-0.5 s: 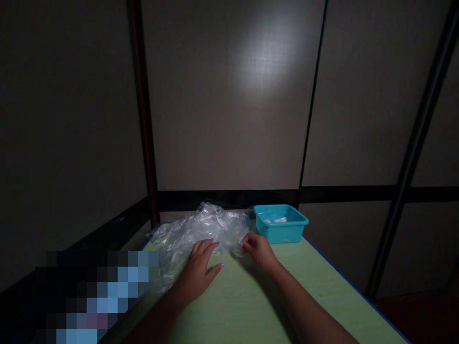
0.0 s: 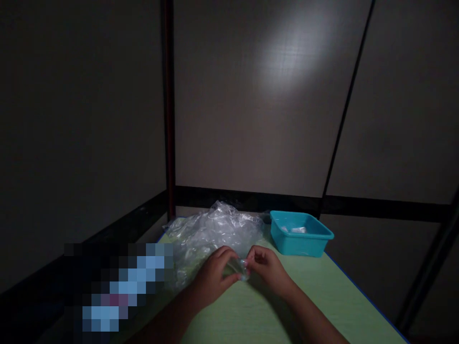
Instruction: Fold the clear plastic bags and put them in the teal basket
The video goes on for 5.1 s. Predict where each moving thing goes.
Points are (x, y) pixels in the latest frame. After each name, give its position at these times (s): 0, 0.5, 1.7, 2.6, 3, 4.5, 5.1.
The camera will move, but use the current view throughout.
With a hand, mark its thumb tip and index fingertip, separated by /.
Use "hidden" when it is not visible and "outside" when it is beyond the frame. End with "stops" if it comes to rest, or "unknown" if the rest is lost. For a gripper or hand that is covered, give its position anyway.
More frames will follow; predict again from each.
clear plastic bag: (233, 250) (233, 249) (241, 291) (231, 299) (238, 306) (240, 292) (243, 303)
left hand: (242, 275)/(242, 261) (240, 275)/(238, 268) (232, 254)/(234, 259) (236, 260)/(237, 273) (240, 268)/(234, 274) (222, 244)/(224, 253) (233, 263)/(232, 271)
right hand: (244, 260)/(250, 267) (250, 249)/(253, 256) (259, 248)/(255, 234) (251, 253)/(257, 266) (254, 256)/(260, 265) (265, 256)/(267, 266) (265, 264)/(269, 273)

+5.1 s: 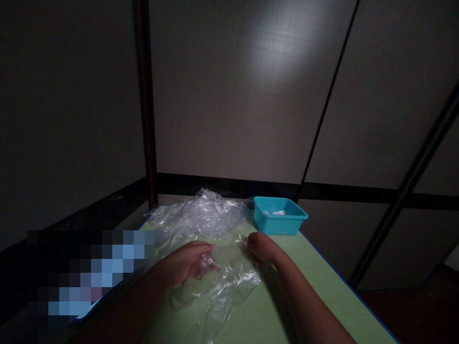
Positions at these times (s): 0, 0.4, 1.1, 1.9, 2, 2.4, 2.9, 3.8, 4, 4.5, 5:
left hand: (215, 245)/(214, 252) (214, 252)/(208, 253) (213, 250)/(209, 246) (203, 232)/(199, 230) (202, 230)/(197, 226) (228, 280)/(237, 251) unknown
right hand: (246, 244)/(249, 251) (247, 237)/(247, 245) (248, 243)/(249, 249) (251, 244)/(250, 251) (251, 244)/(250, 250) (248, 247)/(250, 243) (247, 243)/(255, 258) (250, 242)/(250, 249) (247, 245)/(246, 254) (265, 271)/(247, 261) (256, 285)/(244, 274)

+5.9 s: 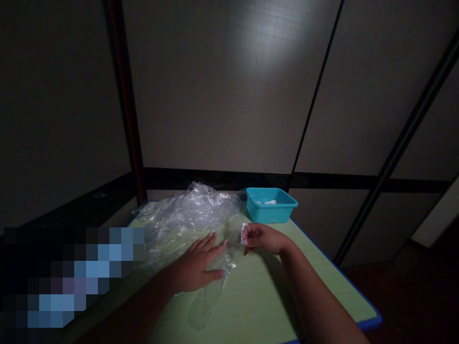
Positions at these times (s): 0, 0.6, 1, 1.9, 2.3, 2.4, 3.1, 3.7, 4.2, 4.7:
clear plastic bag: (219, 263) (221, 261) (221, 263) (224, 270) (226, 273) (226, 273) (227, 272) (227, 275) (228, 268) (229, 267)
right hand: (245, 246)/(246, 242) (243, 233)/(242, 237) (243, 247)/(237, 263) (256, 213)/(247, 227) (238, 268)/(229, 236) (240, 272)/(230, 235) (249, 286)/(233, 233) (240, 271)/(235, 230) (241, 269)/(235, 228) (235, 255)/(236, 228)

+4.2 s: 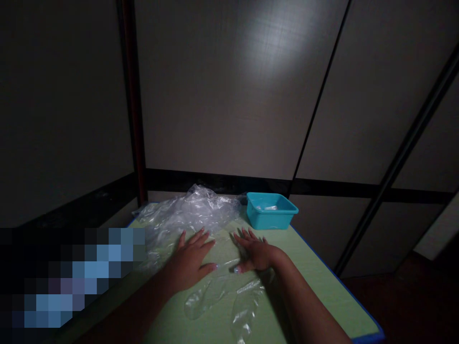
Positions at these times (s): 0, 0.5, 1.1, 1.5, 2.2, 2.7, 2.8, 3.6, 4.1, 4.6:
clear plastic bag: (227, 274) (228, 273) (234, 279) (235, 279) (233, 281) stops
left hand: (214, 265)/(217, 243) (214, 260)/(220, 245) (216, 306)/(228, 270) (221, 291)/(228, 264) (224, 296)/(233, 270) (224, 295)/(234, 270) unknown
right hand: (239, 276)/(234, 233) (234, 261)/(236, 233) (240, 248)/(240, 232) (242, 226)/(240, 229) (243, 224)/(239, 222) (240, 227)/(235, 226) (239, 226)/(234, 226) (237, 228)/(231, 228) (234, 232)/(229, 231) (234, 233)/(229, 232)

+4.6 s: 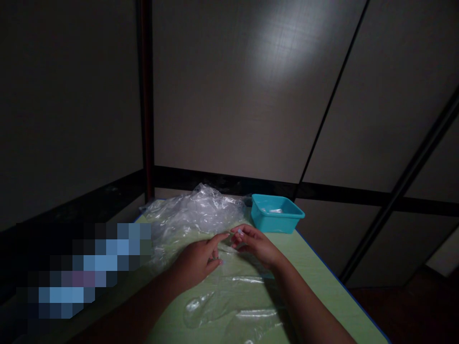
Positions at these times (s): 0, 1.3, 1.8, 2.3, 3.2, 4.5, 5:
left hand: (218, 261)/(227, 236) (220, 266)/(222, 271) (220, 268)/(223, 272) (222, 269)/(220, 273) (226, 283)/(238, 259) (221, 277)/(235, 260) unknown
right hand: (239, 233)/(234, 232) (241, 231)/(236, 233) (238, 233)/(236, 240) (241, 233)/(239, 240) (240, 235)/(238, 241) (249, 223)/(242, 238) (252, 217)/(242, 231)

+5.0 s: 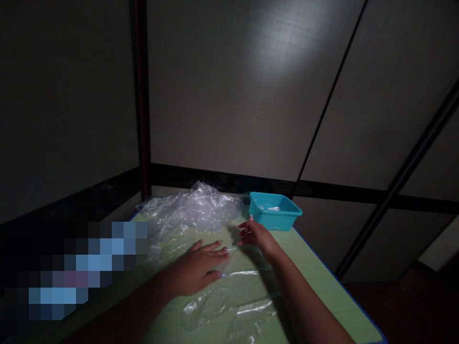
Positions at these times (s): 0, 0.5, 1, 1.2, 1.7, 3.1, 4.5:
clear plastic bag: (232, 277) (230, 278) (228, 276) (227, 276) (227, 276) (237, 263) (241, 269)
right hand: (250, 215)/(240, 229) (232, 244)/(223, 241) (232, 259)/(227, 240) (231, 261)/(228, 239) (229, 254)/(230, 234) unknown

